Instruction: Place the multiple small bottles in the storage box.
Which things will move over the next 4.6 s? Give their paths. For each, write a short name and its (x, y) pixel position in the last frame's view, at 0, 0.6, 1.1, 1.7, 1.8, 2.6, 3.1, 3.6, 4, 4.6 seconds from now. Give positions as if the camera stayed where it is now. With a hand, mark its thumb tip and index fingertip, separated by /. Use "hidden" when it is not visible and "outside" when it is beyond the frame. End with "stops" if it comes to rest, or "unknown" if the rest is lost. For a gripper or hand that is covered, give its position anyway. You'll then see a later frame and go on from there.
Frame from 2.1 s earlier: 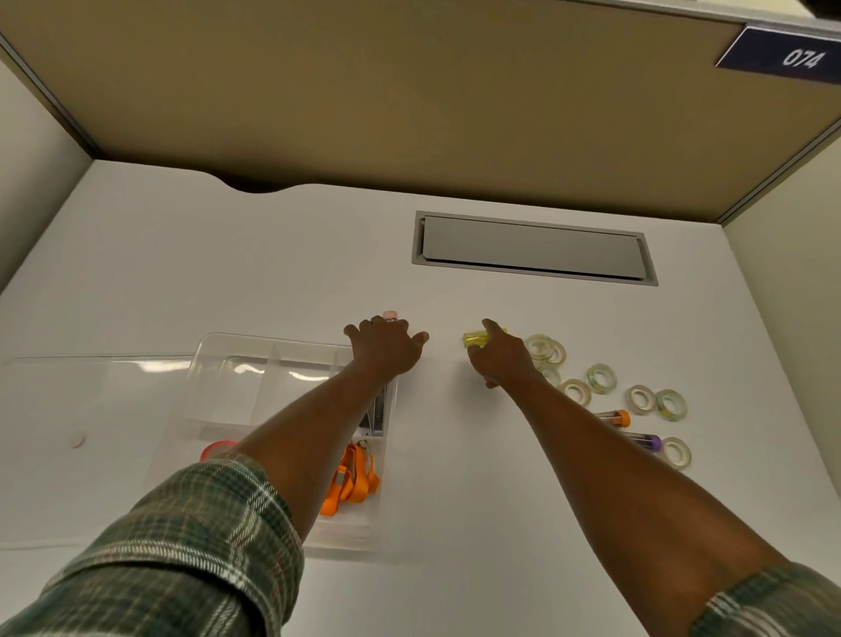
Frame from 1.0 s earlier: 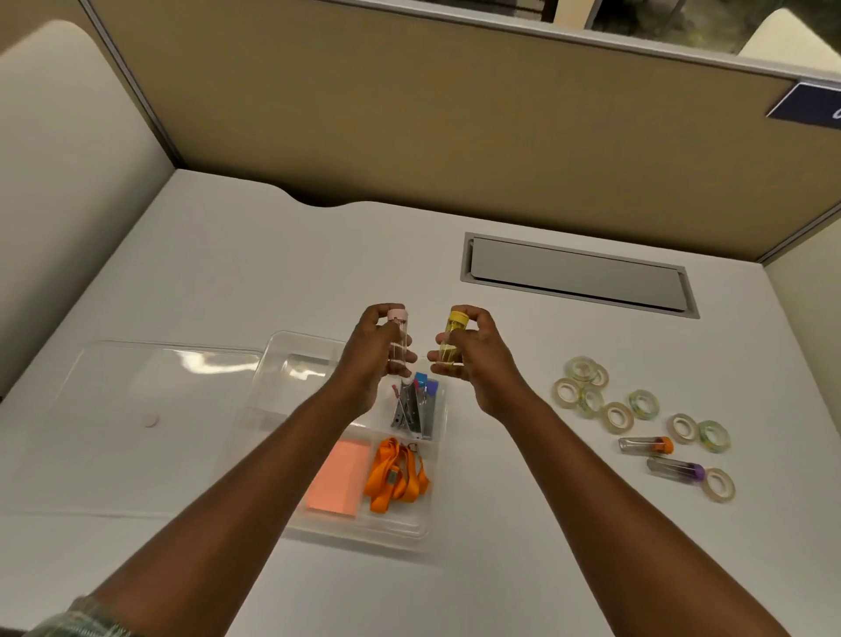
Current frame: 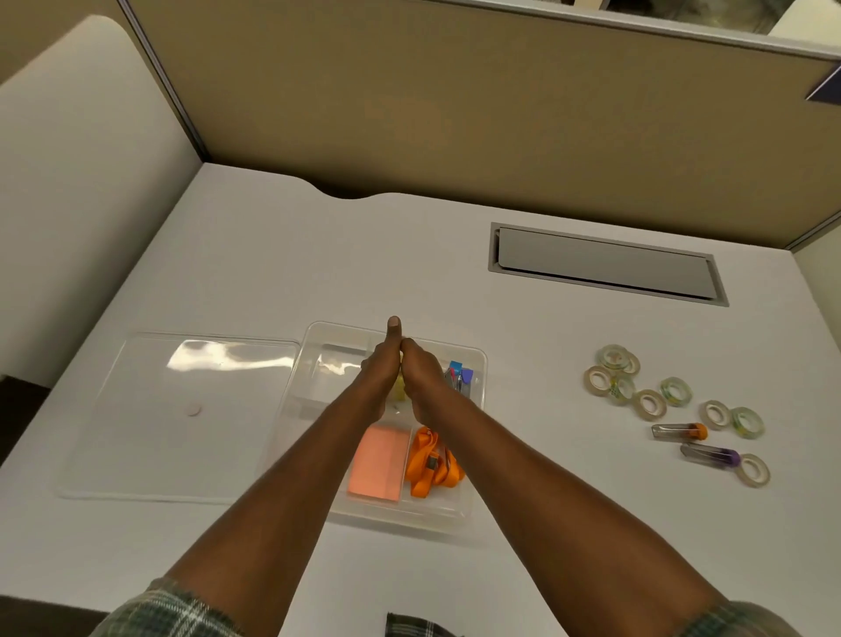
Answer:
small yellow bottle: (399, 387) (412, 376) stops
small bottle with orange cap: (679, 431) (679, 431) (682, 429) (670, 429) (668, 429) (587, 425) (456, 380) (375, 364) (387, 368) (383, 383)
small bottle with purple cap: (710, 454) (710, 454) (734, 457) (691, 463) (690, 466) (662, 449) (513, 386) (402, 367) (400, 375) (398, 386)
left hand: (398, 321)/(406, 348) (539, 343)/(524, 361) (701, 413)/(672, 409) (683, 439)/(680, 431) (680, 442)/(677, 432) (598, 440)/(603, 447) (462, 387)/(478, 390) (384, 382)/(372, 344) (396, 383)/(381, 347) (496, 384)/(495, 367)
right hand: (395, 359)/(407, 363) (549, 375)/(540, 378) (709, 443)/(706, 437) (716, 478)/(721, 465) (712, 481)/(721, 470) (681, 456)/(690, 449) (512, 387)/(507, 365) (396, 381)/(401, 353) (396, 385)/(400, 352) (509, 391)/(507, 374)

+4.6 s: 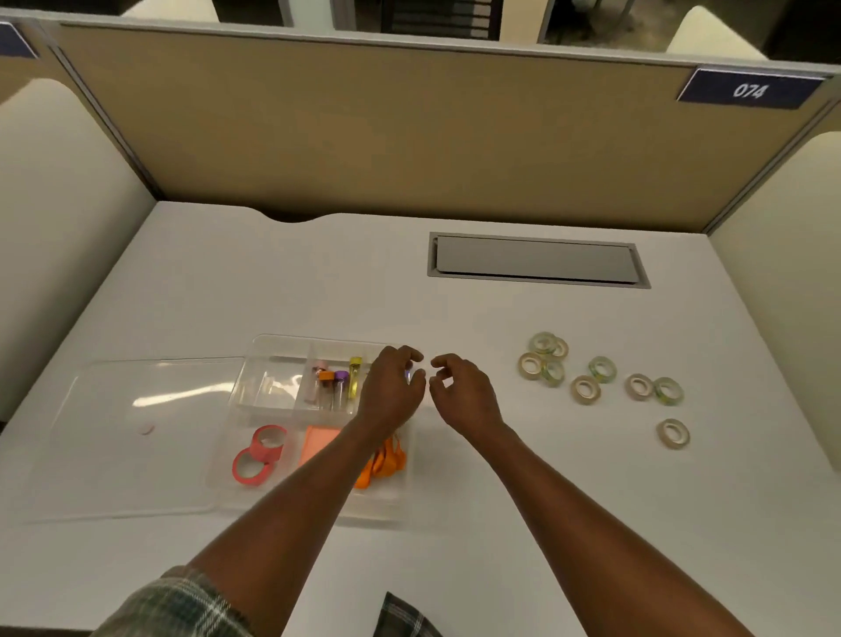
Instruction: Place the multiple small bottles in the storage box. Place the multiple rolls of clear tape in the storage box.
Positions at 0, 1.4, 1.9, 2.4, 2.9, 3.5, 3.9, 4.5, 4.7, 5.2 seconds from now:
beige clear tape roll: (585, 389) hidden (533, 419) (366, 382) (275, 385) (273, 391) stops
beige clear tape roll: (673, 433) (640, 450) (563, 424) (403, 372) (287, 370) (292, 368) stops
greenish clear tape roll: (552, 373) (552, 373) (552, 373) (552, 373) (552, 373) (552, 373) (552, 373) (552, 373) (551, 370) (514, 381)
greenish clear tape roll: (668, 390) (668, 390) (668, 390) (668, 390) (668, 390) (668, 390) (668, 390) (668, 390) (669, 389) (647, 428)
left hand: (420, 373)/(420, 358) (569, 429)/(578, 416) (543, 424)/(535, 407) (356, 366)/(378, 367) (279, 391)/(267, 359) (328, 373)/(316, 344) (458, 380)/(451, 352) (576, 425)/(570, 380) (577, 427)/(569, 384) (556, 444)/(552, 428)
right hand: (433, 378)/(432, 364) (652, 460)/(650, 437) (571, 417)/(556, 412) (402, 362)/(388, 360) (283, 380)/(271, 350) (332, 373)/(330, 342) (475, 385)/(472, 356) (649, 424)/(658, 387) (659, 429)/(667, 389) (652, 439)/(664, 425)

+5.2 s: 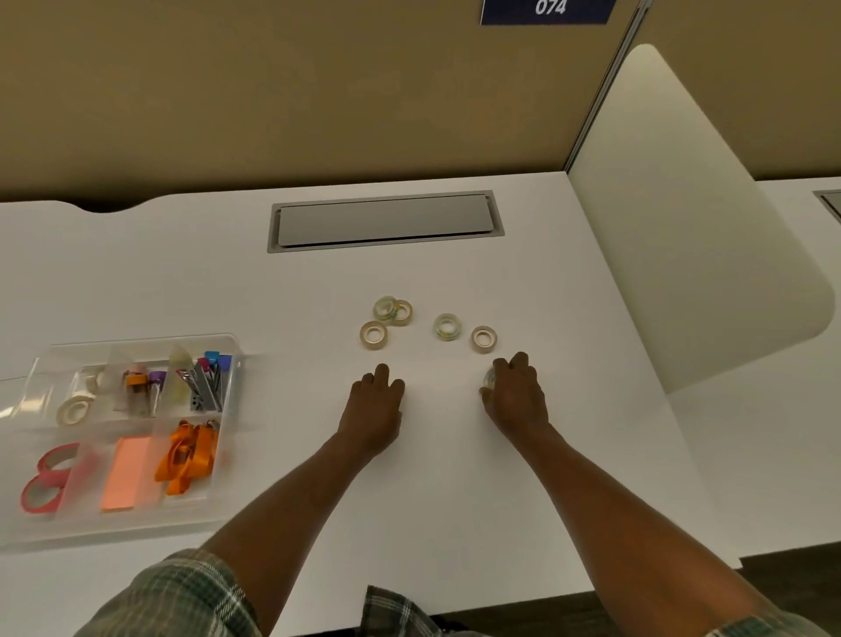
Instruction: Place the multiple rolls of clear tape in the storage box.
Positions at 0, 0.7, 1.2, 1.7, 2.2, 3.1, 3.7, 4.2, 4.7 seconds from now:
greenish clear tape roll: (347, 354) (270, 383) (77, 404) (70, 403) (71, 410) (71, 410) (71, 410) (71, 410) hidden
greenish clear tape roll: (491, 380) (320, 363) (104, 374) (75, 388) (79, 391) (85, 397) (85, 397) (85, 397) hidden
beige clear tape roll: (374, 335) (374, 335) (374, 335) (374, 335) (374, 335) (372, 331) (342, 352) (314, 371) (221, 383)
beige clear tape roll: (484, 339) (484, 339) (484, 339) (484, 339) (484, 339) (485, 332) (473, 369) (368, 355) (175, 349)
left hand: (392, 412)/(390, 395) (258, 387)/(253, 365) (59, 421)/(41, 391) (46, 413)/(29, 389) (125, 388)/(115, 369) (381, 386)/(377, 335) (349, 388)/(358, 377) (311, 383)/(303, 354) (112, 398)/(94, 370)
right hand: (487, 391)/(500, 375) (291, 363)/(297, 348) (78, 395)/(76, 357) (59, 405)/(51, 365) (135, 380)/(140, 348) (453, 375)/(465, 331) (468, 377)/(475, 365) (343, 362)/(357, 340) (130, 372)/(125, 337)

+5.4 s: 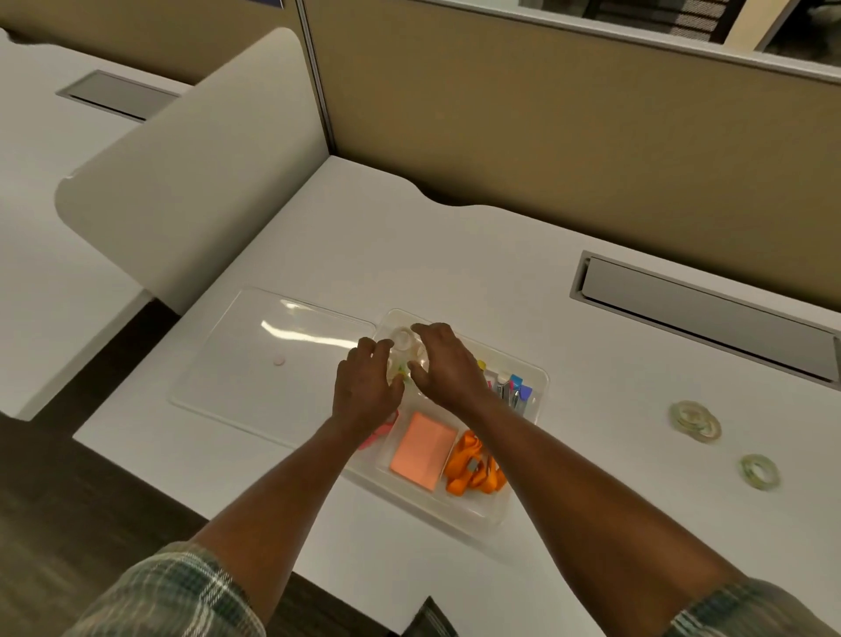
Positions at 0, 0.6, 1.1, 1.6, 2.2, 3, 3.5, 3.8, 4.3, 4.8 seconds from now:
greenish clear tape roll: (689, 416) (689, 416) (689, 416) (695, 416) (617, 420) (492, 427) (395, 361) (393, 362) (399, 374) (399, 374)
greenish clear tape roll: (758, 472) (758, 472) (758, 472) (760, 474) (707, 516) (535, 415) (416, 355) (413, 353) (418, 364) (418, 364)
left hand: (400, 378)/(387, 348) (534, 403)/(528, 371) (665, 474)/(664, 436) (697, 483)/(712, 426) (621, 489)/(630, 471) (503, 447)/(494, 408) (400, 374)/(391, 347) (395, 368)/(391, 343) (509, 446)/(507, 413) (582, 541)/(575, 484)
right hand: (412, 366)/(416, 328) (558, 408)/(564, 376) (716, 496)/(734, 462) (737, 523)/(758, 479) (710, 536)/(720, 521) (523, 419)/(541, 396) (410, 361)/(415, 343) (420, 359)/(420, 336) (542, 417)/(542, 399) (680, 493)/(696, 453)

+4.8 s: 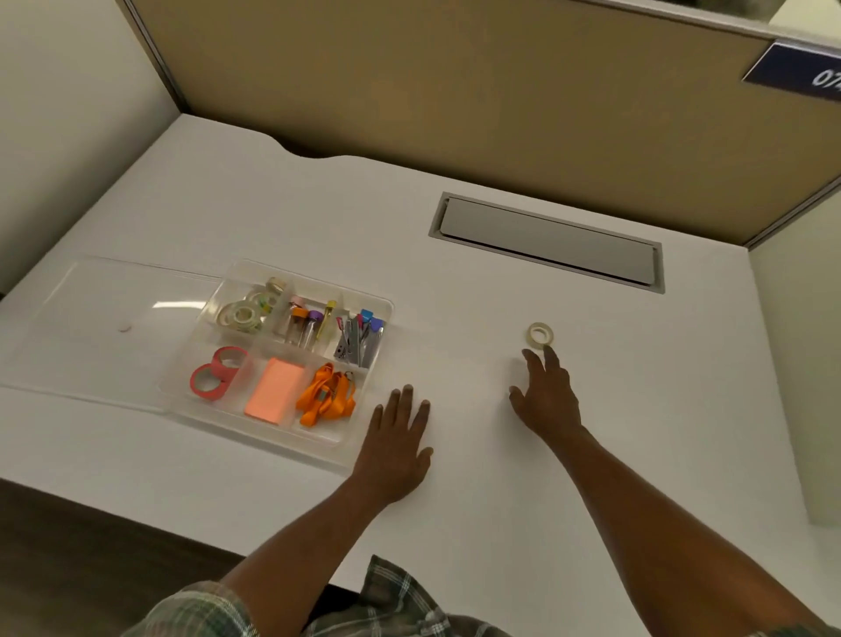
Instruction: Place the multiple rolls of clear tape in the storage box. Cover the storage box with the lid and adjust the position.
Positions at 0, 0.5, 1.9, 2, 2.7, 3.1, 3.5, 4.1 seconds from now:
beige clear tape roll: (540, 335) (513, 338) (286, 297) stops
clear compartment storage box: (284, 361) (284, 361) (284, 361) (284, 361) (299, 370) (349, 388) (370, 389) (385, 393)
left hand: (426, 447)/(422, 399) (415, 447)/(406, 403) (420, 443)/(413, 404) (421, 442)/(414, 405) (414, 482)/(405, 439) (369, 509)/(362, 511) (217, 442)/(209, 442) (196, 394)/(194, 389)
right hand: (513, 393)/(528, 357) (512, 367)/(518, 348) (286, 322)/(288, 297) (321, 340)/(323, 316) (368, 393)/(378, 364) (429, 402)/(428, 377) (450, 409)/(468, 367) (465, 414)/(473, 400)

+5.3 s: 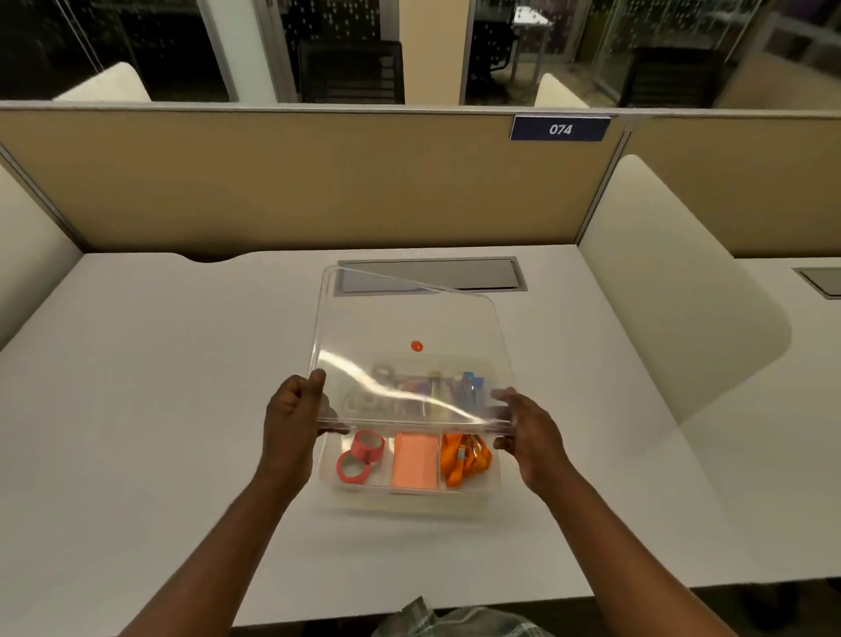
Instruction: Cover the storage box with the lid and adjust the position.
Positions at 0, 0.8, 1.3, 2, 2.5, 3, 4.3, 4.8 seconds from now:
clear compartment storage box: (415, 436) (415, 436) (415, 436) (415, 433) (416, 433) (415, 435) (340, 418) (202, 409)
clear plastic lid: (414, 348) (413, 416) (414, 416) (414, 418) (415, 419) (415, 423) (335, 403) (202, 399)
left hand: (320, 378)/(316, 408) (315, 453)/(318, 448) (313, 482)/(322, 463) (333, 401)/(341, 415) (343, 376)/(348, 377) (349, 345)/(351, 369) (313, 432)/(267, 403) (156, 424)/(118, 401)
right hand: (511, 397)/(492, 403) (487, 453)/(491, 459) (502, 488)/(500, 480) (495, 415)/(489, 427) (490, 386)/(482, 378) (482, 349)/(478, 372) (386, 413)/(421, 380) (229, 410)/(276, 368)

